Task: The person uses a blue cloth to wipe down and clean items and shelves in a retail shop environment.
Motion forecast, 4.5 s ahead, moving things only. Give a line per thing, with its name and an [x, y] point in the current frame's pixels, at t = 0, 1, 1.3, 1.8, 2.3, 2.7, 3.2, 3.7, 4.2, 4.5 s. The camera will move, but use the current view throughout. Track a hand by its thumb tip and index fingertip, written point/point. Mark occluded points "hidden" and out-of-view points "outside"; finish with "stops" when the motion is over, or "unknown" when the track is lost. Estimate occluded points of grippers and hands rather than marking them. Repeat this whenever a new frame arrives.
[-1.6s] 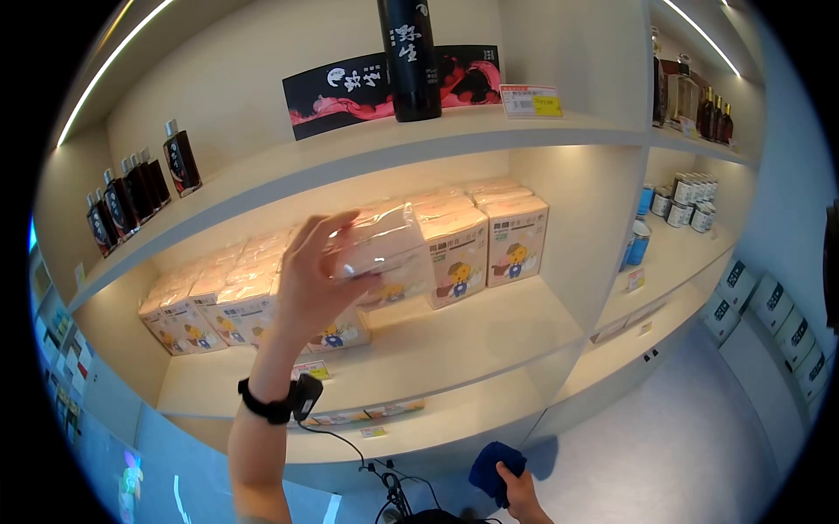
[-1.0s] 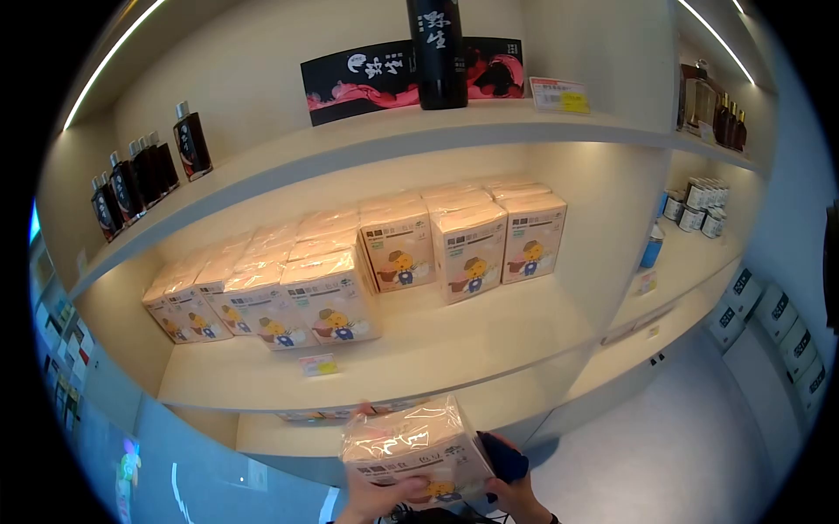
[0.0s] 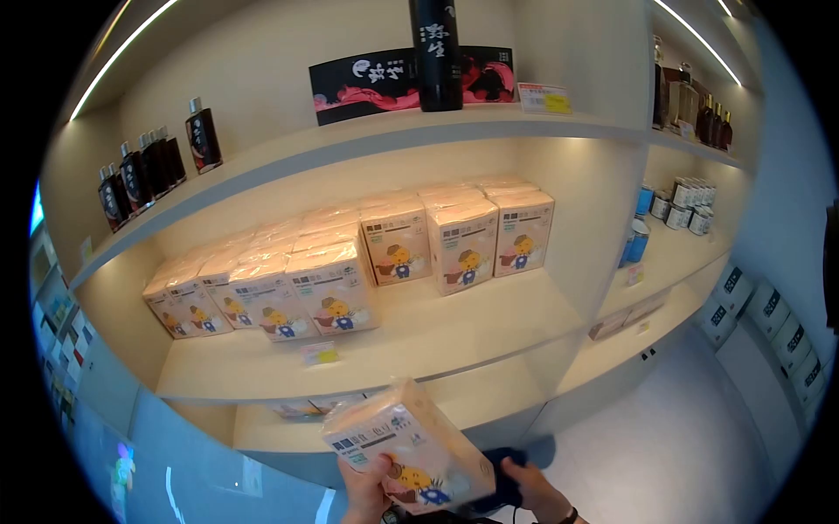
blue cloth: [501, 478] outside outside outside [515, 512] [521, 430] [539, 428] [536, 418] [580, 362] [543, 320]
peach cartoon tissue pack: [409, 452] [435, 484] outside outside [442, 491] [468, 362] [406, 266] [406, 259] [393, 256] [393, 256]
left hand: [385, 454]/[377, 424] outside/[396, 503] outside outside outside/[385, 477] [447, 389]/[442, 326] [386, 266]/[390, 224] [396, 255]/[396, 214] [443, 267]/[467, 233] [438, 260]/[461, 238]
right hand: [498, 459]/[481, 457] outside/[398, 521] outside outside [506, 500]/[510, 477] [526, 424]/[523, 409] [537, 420]/[531, 415] [535, 411]/[528, 405] [567, 367]/[573, 339] [534, 334]/[533, 301]

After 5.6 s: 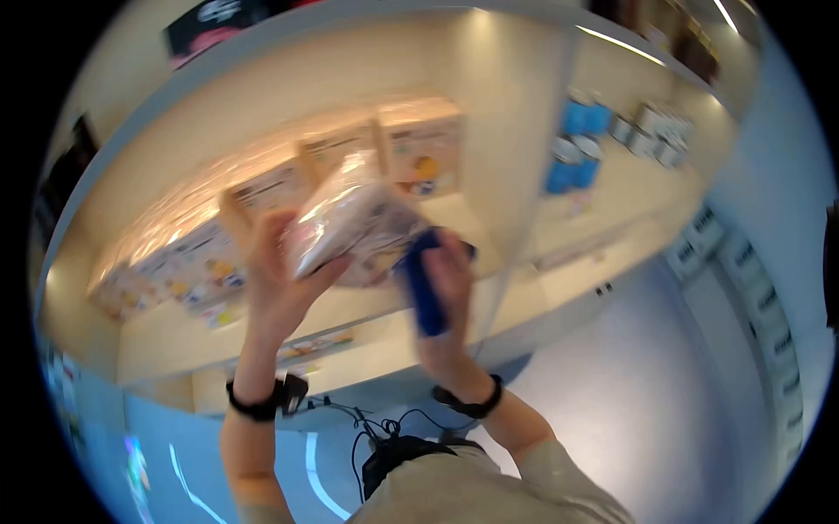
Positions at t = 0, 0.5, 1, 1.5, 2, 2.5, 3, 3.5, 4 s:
blue cloth: [423, 282] [409, 338] [478, 310] [482, 336] [503, 365] [496, 390] [453, 478] outside [492, 507]
peach cartoon tissue pack: [357, 229] [348, 296] [367, 335] [354, 172] [349, 179] stops
left hand: [333, 264]/[301, 220] [304, 337]/[260, 294] [381, 364]/[346, 306] [334, 172]/[322, 132] [333, 167]/[333, 126] [396, 329]/[393, 287] [444, 488]/[411, 447] outside [473, 490]/[476, 491]
right hand: [409, 288]/[421, 251] [382, 359]/[369, 320] [456, 337]/[455, 301] [489, 348]/[480, 317] [504, 371]/[500, 348] [493, 383]/[494, 373] [450, 479]/[432, 469] outside/[459, 514] [598, 448]/[590, 439]

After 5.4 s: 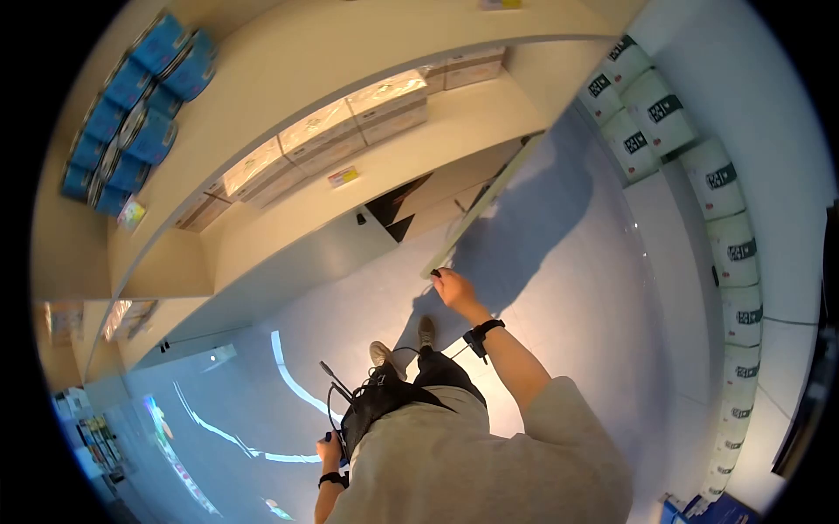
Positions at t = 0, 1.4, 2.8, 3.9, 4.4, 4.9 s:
blue cloth: hidden [381, 352] [381, 259] [355, 256] [269, 288] [323, 252]
grey cabinet door: [482, 207] [488, 216] [439, 182] [435, 178] [402, 194] [402, 194]
grey cabinet door: [308, 269] [313, 309] [312, 254] [299, 262] stops
left hand: [334, 427]/[333, 437] [380, 330]/[372, 333] [373, 232]/[367, 241] [356, 228]/[350, 242] [260, 275]/[264, 273] [290, 242]/[291, 221]
right hand: [433, 273]/[437, 269] [458, 288]/[462, 283] [386, 222]/[396, 228] [383, 214]/[392, 215] [365, 232]/[369, 218] [322, 231]/[317, 220]

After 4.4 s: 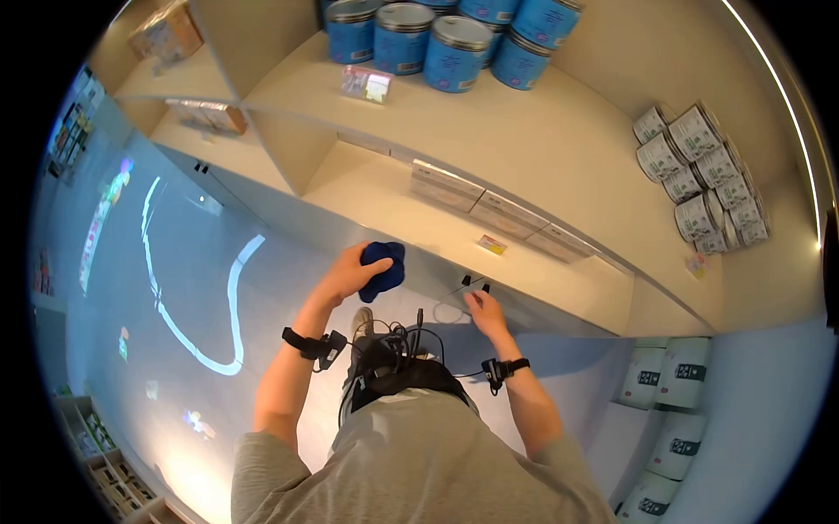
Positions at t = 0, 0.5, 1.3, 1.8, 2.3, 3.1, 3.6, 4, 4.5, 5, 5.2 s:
blue cloth: [383, 269] [461, 300] [442, 305] [380, 203] [406, 207] [418, 224] [414, 304] [450, 380] [441, 349] [406, 290] [403, 291]
white and brown tissue pack: [446, 186] [446, 186] [419, 194] [376, 214] [371, 209] [366, 210] [408, 200] [446, 194] stops
left hand: [391, 255]/[387, 251] [453, 271]/[460, 252] [394, 201]/[400, 171] [361, 226]/[361, 192] [355, 218]/[350, 198] [325, 219]/[342, 217] [376, 212]/[377, 173] [428, 180]/[429, 168] [419, 192]/[417, 176] [349, 31]/outside [366, 38]/[350, 1]
right hand: [465, 294]/[473, 284] [479, 287]/[474, 271] [438, 299]/[456, 284] [372, 202]/[383, 182] [389, 215]/[400, 188] [427, 225]/[430, 215] [423, 300]/[420, 288] [462, 376]/[460, 366] [461, 347]/[455, 336] [415, 290]/[414, 274] [419, 293]/[418, 273]

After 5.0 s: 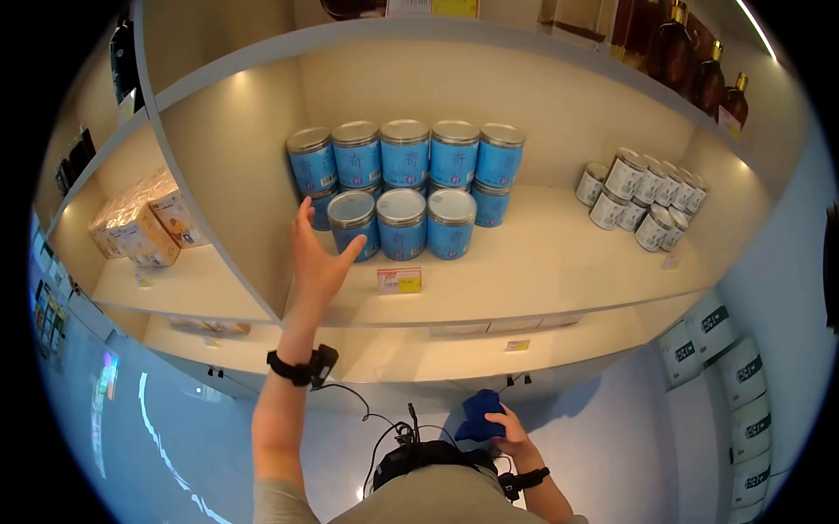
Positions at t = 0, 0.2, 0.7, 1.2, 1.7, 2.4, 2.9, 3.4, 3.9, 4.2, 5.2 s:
blue cloth: [480, 417] [479, 419] [524, 395] [395, 434] [448, 408] [451, 430] [504, 411] [499, 403] [510, 410] [490, 384] [561, 452]
blue can with silver lid: [353, 225] [352, 228] [365, 372] [385, 416] [393, 410] [331, 274] [349, 230] [358, 231] stops
blue can with silver lid: [401, 224] [401, 224] [401, 224] [401, 224] [401, 224] [401, 224] [401, 224] [401, 224] [400, 209] [415, 318] hidden
left hand: [355, 235]/[309, 198] [370, 237]/[335, 201] [397, 398]/[360, 334] [419, 442]/[401, 385] [433, 443]/[386, 379] [365, 299]/[319, 255] [366, 241]/[334, 206] [398, 234]/[374, 180] [417, 220]/[389, 170] [431, 352]/[380, 249] [544, 465]/[531, 410]
right hand: [487, 413]/[478, 402] [494, 413]/[482, 400] [504, 430]/[520, 382] [415, 467]/[396, 423] [457, 416]/[438, 385] [481, 423]/[455, 415] [518, 415]/[505, 397] [519, 398]/[499, 386] [528, 410]/[511, 397] [512, 384]/[486, 369] [536, 486]/[565, 441]

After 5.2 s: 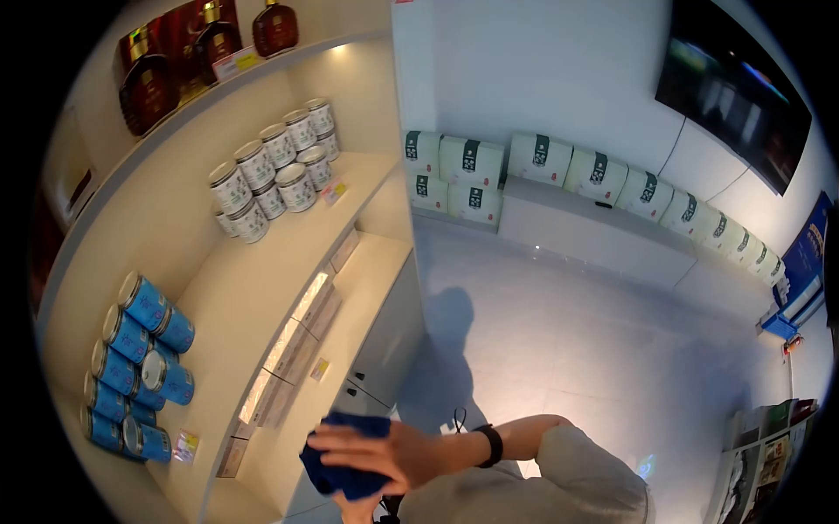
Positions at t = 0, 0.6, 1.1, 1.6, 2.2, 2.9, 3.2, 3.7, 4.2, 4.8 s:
blue cloth: [347, 456] [503, 387] [526, 347] [503, 399] [379, 423] [322, 396] [321, 396] [323, 408] [329, 414] [319, 407]
blue can with silver lid: [147, 440] [147, 440] [147, 440] [147, 440] hidden hidden hidden [127, 437] [115, 441] [115, 441]
blue can with silver lid: hidden [503, 412] [542, 388] [499, 422] [139, 466] [131, 417] [129, 414] [128, 413] [128, 413] hidden
blue can with silver lid: [168, 377] [168, 377] [168, 377] [168, 377] [168, 377] [168, 377] [168, 377] [168, 377] [168, 377] [141, 397]
left hand: [378, 457]/[322, 434] [525, 414]/[450, 401] [563, 394]/[501, 375] [518, 405]/[439, 417] [173, 444]/[116, 435] [156, 411]/[125, 400] [157, 414]/[123, 404] [157, 428]/[124, 421] [164, 393]/[123, 377] [157, 404]/[110, 385]
right hand: [376, 486]/[327, 454] [509, 408]/[490, 373] [540, 334]/[505, 345] [487, 375]/[464, 402] [375, 396]/[354, 412] [324, 368]/[304, 383] [321, 369]/[303, 383] [321, 382]/[307, 397] [327, 390]/[314, 402] [318, 387]/[305, 394]

